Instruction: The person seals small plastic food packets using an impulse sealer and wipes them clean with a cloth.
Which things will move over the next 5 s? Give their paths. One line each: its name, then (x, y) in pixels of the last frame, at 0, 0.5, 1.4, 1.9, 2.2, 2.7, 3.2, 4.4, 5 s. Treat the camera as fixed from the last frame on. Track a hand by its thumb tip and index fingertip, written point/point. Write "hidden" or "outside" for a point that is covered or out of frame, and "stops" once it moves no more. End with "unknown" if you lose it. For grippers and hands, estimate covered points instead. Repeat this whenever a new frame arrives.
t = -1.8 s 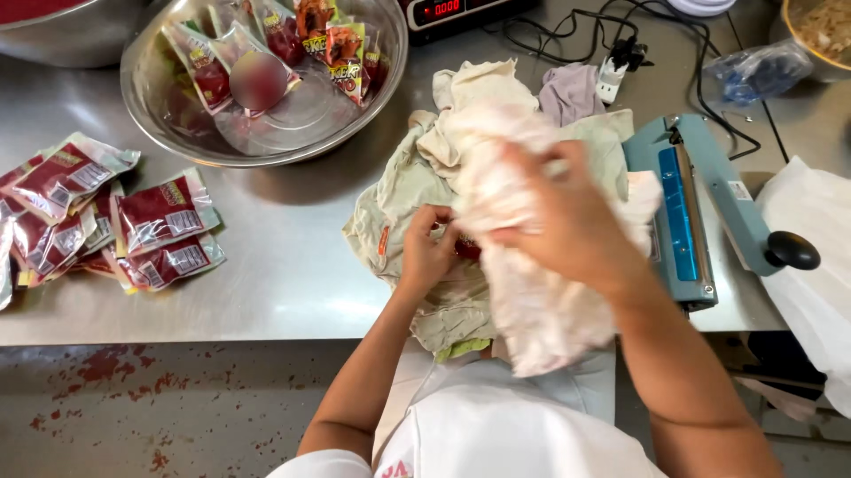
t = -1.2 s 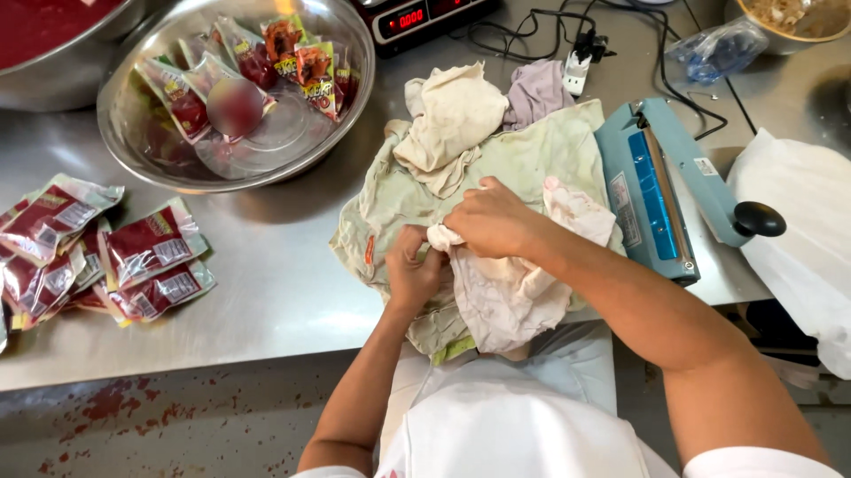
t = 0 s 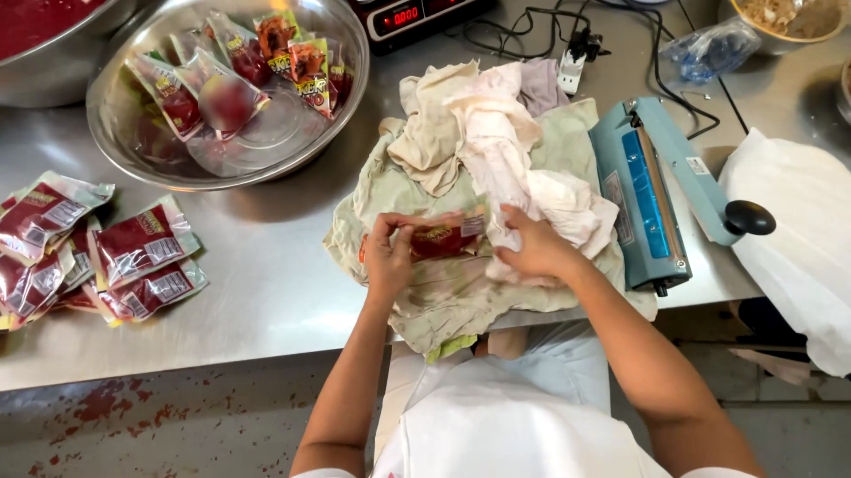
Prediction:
red food packet: (443, 236) (444, 232) (437, 249) (490, 248) (619, 300) (618, 194) (617, 196) (608, 201) (615, 197)
left hand: (405, 226)/(410, 223) (404, 223)/(412, 228) (404, 246)/(407, 251) (445, 239)/(474, 215) (581, 292)/(585, 273) (613, 187)/(588, 174) (607, 194)/(582, 178) stops
right hand: (497, 254)/(501, 210) (486, 211)/(481, 218) (447, 242)/(450, 231) (529, 234)/(524, 240) (676, 288)/(673, 291) (677, 188)/(670, 183) (740, 164)/(752, 148) (689, 237)/(691, 220) (703, 218)/(705, 191)

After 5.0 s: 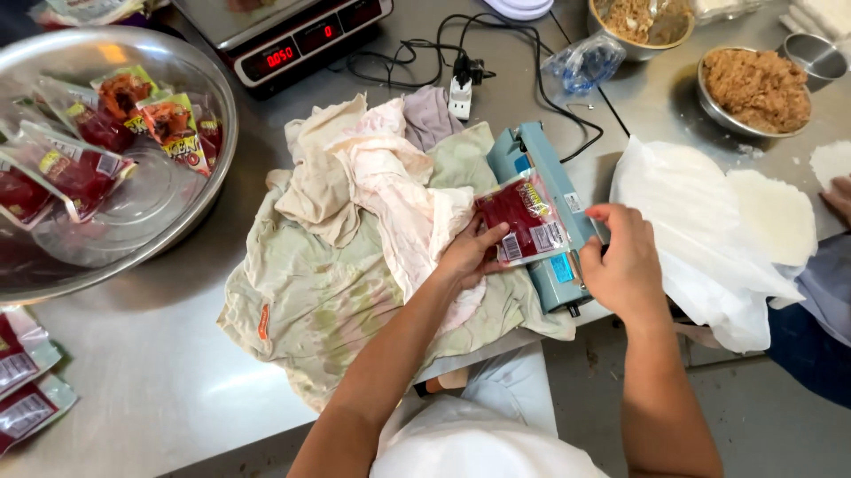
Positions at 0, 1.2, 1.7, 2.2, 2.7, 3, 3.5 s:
pink-stained white cloth: (410, 199) (410, 199) (410, 199) (425, 229) (465, 246) (451, 239) (463, 276)
red food packet: (521, 220) (523, 211) (354, 282) (322, 307) stops
left hand: (510, 224)/(488, 210) (524, 222)/(497, 194) (337, 314)/(321, 257) (393, 234)/(406, 198) (461, 246)/(463, 233) (446, 260)/(431, 252) (457, 265)/(472, 235)
right hand: (594, 245)/(591, 218) (593, 241)/(587, 236) (473, 232)/(457, 203) (406, 281)/(420, 228) (446, 251)/(471, 213) (451, 274)/(472, 248) (468, 265)/(465, 231)

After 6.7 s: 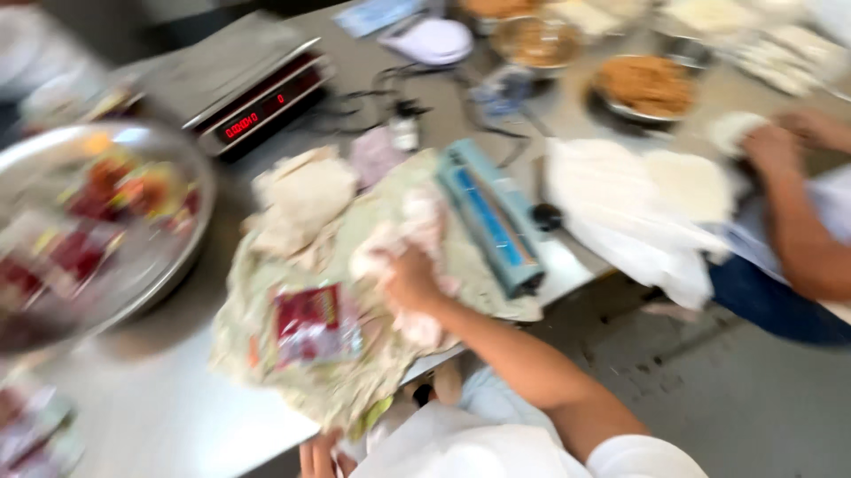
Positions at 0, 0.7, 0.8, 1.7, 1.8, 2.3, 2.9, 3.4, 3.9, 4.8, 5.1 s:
pink-stained white cloth: (410, 266) (343, 289) (347, 272) (405, 269) (418, 256) (362, 250) (402, 257) (407, 253) (419, 252) (413, 259) (402, 271)
red food packet: (315, 324) (315, 324) (315, 324) (315, 324) (315, 324) (315, 324) (315, 324) (315, 311) stops
left hand: (342, 454)/(340, 430) (268, 350)/(264, 349) (285, 347)/(273, 353) (276, 355)/(276, 362) (277, 353)/(277, 359) (279, 355)/(278, 359) (278, 353)/(276, 360) (343, 337)/(337, 325) (358, 352)/(341, 341) (355, 328)/(344, 351) (340, 326)/(338, 336)
right hand: (386, 276)/(370, 248) (314, 305)/(290, 286) (313, 268)/(297, 259) (387, 325)/(360, 321) (388, 291)/(372, 285) (325, 279)/(307, 276) (374, 300)/(340, 286) (392, 317)/(372, 302) (379, 316)/(357, 281) (372, 286)/(356, 275) (368, 327)/(356, 319)

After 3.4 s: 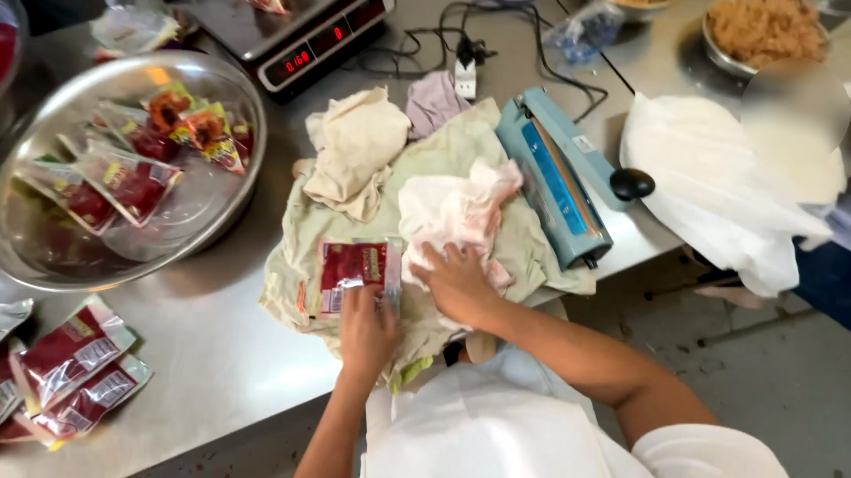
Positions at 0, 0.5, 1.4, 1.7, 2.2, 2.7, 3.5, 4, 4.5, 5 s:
pink-stained white cloth: (455, 223) (472, 222) (466, 229) (450, 241) (463, 244) (446, 246) (439, 250) (453, 237) (437, 238) (377, 247)
red food packet: (359, 275) (354, 274) (358, 275) (354, 271) (358, 274) (349, 276) (344, 285) stops
left hand: (385, 303)/(381, 290) (397, 318)/(382, 306) (398, 295)/(386, 317) (382, 291)/(379, 302) (397, 296)/(386, 291) (380, 291)/(380, 297) (387, 320)/(389, 325) (385, 320)/(387, 327) (384, 319)/(387, 325) (317, 307)/(307, 307)
right hand: (436, 287)/(416, 271) (424, 285)/(403, 248) (419, 255)/(404, 242) (412, 296)/(400, 287) (427, 292)/(416, 280) (413, 297)/(397, 289) (415, 299)/(402, 304) (415, 264)/(402, 255) (414, 273)/(390, 269) (345, 282)/(323, 269)

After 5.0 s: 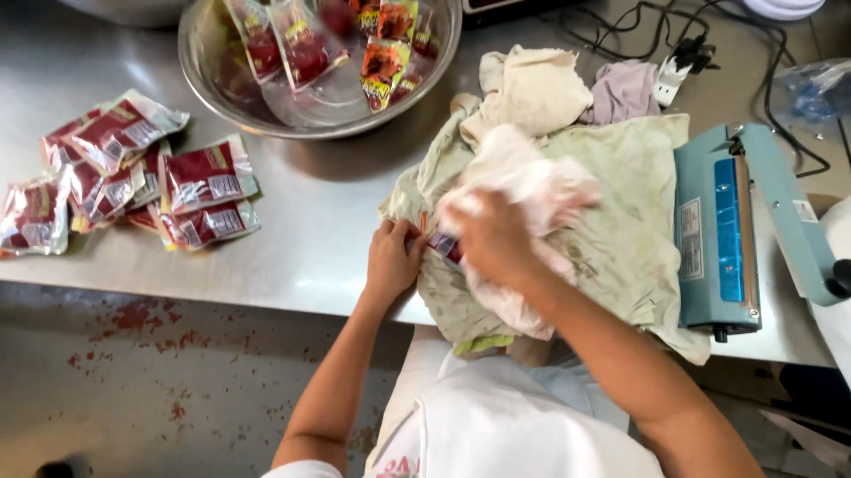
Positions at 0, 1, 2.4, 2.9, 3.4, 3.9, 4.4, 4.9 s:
pink-stained white cloth: (516, 212) (571, 223) (598, 223) (617, 196) (624, 193) stops
red food packet: (383, 72) (383, 72) (397, 41) (442, 73) (521, 274) (529, 266) (526, 256) (521, 259)
left hand: (423, 240)/(414, 237) (418, 242)/(410, 244) (393, 72)/(391, 59) (419, 21)/(429, 30) (541, 249)/(555, 253) (520, 251)/(519, 248) (489, 230)/(496, 233) (481, 237)/(488, 241)
right hand: (464, 231)/(448, 209) (511, 266)/(504, 246) (541, 246)/(537, 226) (566, 193)/(560, 174) (534, 268)/(541, 257) (552, 259)/(563, 256) (576, 254)/(583, 261) (565, 257)/(567, 267)

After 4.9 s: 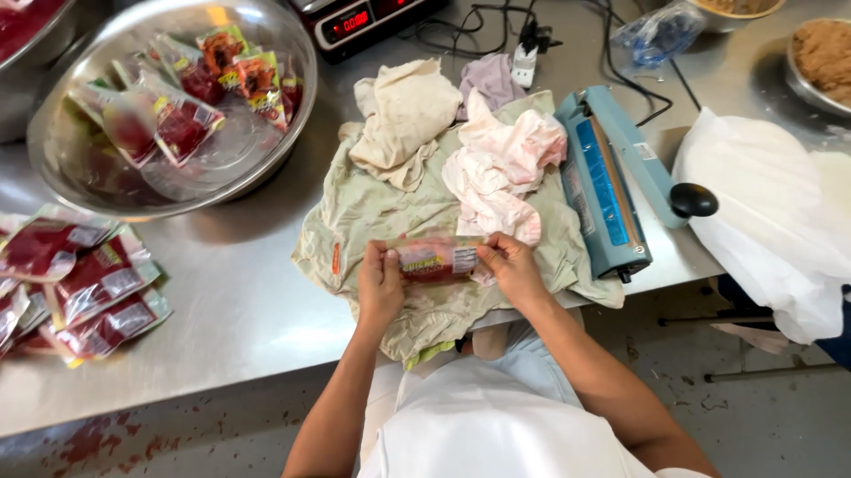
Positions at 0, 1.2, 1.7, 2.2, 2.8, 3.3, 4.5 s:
pink-stained white cloth: (500, 170) (500, 170) (500, 170) (500, 170) (493, 168) (483, 148) (493, 249)
left hand: (388, 250)/(396, 251) (378, 248)/(379, 259) (381, 248)/(382, 259) (382, 245)/(383, 253) (389, 241)/(391, 241) (390, 238)/(390, 234) (412, 251)/(412, 254)

